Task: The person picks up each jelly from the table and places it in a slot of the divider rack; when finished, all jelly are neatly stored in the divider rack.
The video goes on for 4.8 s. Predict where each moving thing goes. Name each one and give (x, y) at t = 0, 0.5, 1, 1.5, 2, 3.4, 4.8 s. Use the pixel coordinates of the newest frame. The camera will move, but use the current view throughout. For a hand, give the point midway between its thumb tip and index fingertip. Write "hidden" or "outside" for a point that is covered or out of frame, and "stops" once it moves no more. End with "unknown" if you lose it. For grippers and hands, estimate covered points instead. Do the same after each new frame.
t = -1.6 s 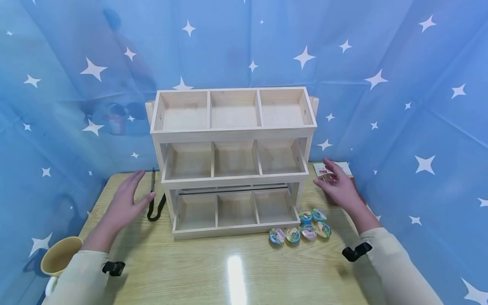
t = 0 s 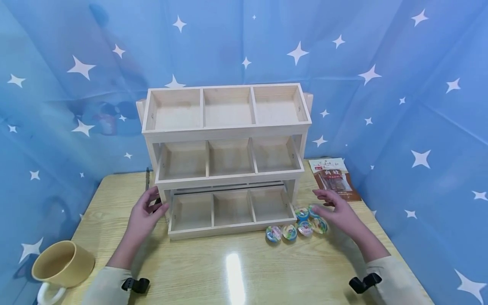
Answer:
blue jelly cup: (314, 211) (314, 211) (316, 209) (317, 207) (316, 204) (245, 206) (185, 209)
right hand: (320, 199) (318, 205) (317, 209) (320, 205) (317, 203) (248, 206) (188, 212)

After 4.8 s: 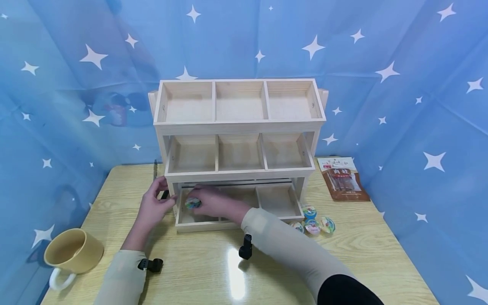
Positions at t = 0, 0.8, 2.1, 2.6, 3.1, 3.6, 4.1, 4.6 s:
yellow-lidded jelly cup: (327, 225) (327, 225) (327, 225) (327, 225) (328, 223) (330, 222) (329, 208) (291, 205)
right hand: (196, 207) (193, 209) (282, 216) (327, 217) (331, 223) (332, 222) (332, 210) (294, 206)

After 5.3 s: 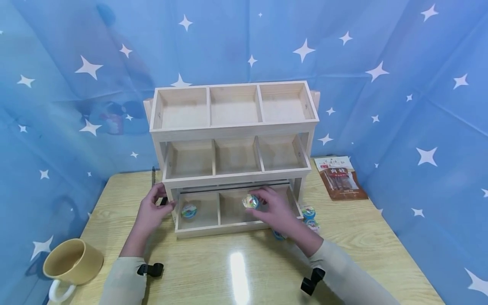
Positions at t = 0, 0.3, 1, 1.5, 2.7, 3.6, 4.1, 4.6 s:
yellow-lidded jelly cup: (251, 202) (236, 202) (210, 205) (207, 207) stops
right hand: (254, 203) (238, 204) (212, 207) (209, 211) (209, 210) (251, 214) (285, 221) (311, 225)

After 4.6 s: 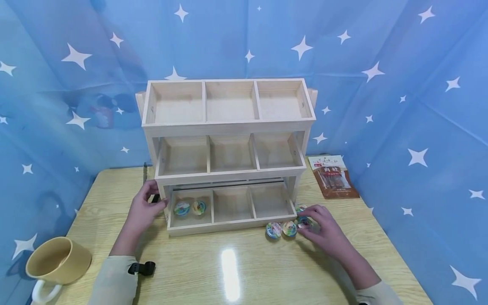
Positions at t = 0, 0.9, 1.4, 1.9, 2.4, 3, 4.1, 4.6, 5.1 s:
pink-lidded jelly cup: (304, 224) (305, 225) (306, 225) (309, 223) (298, 211) (261, 203) (224, 204) stops
right hand: (305, 223) (309, 229) (312, 229) (314, 226) (302, 215) (266, 207) (228, 206) stops

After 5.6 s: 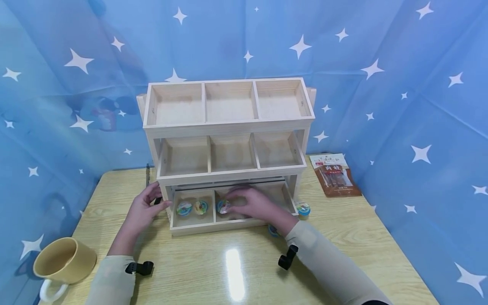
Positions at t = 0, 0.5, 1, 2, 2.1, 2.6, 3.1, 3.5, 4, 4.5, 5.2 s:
blue jelly cup with colorful lid: (303, 209) (303, 209) (303, 209) (304, 208) (304, 208) (306, 210) (307, 205) (289, 206) (265, 203) (244, 204) (240, 207)
right hand: (233, 206) (265, 205) (300, 206) (307, 208) (307, 208) (307, 210) (310, 206) (293, 207) (267, 204) (246, 205) (241, 209)

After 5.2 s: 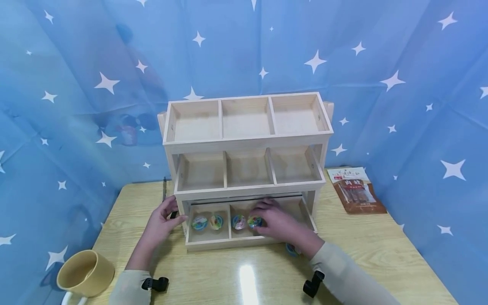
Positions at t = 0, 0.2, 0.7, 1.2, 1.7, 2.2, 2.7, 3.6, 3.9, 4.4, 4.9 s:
yellow-lidded jelly cup: (310, 246) (310, 246) (310, 246) (310, 246) (310, 246) (310, 246) (310, 246) (310, 246) (311, 247) (315, 243) (307, 226)
right hand: (257, 223) (257, 223) (258, 223) (273, 221) (305, 233) (317, 243) (316, 246) (315, 248) (316, 249) (320, 247) (312, 230)

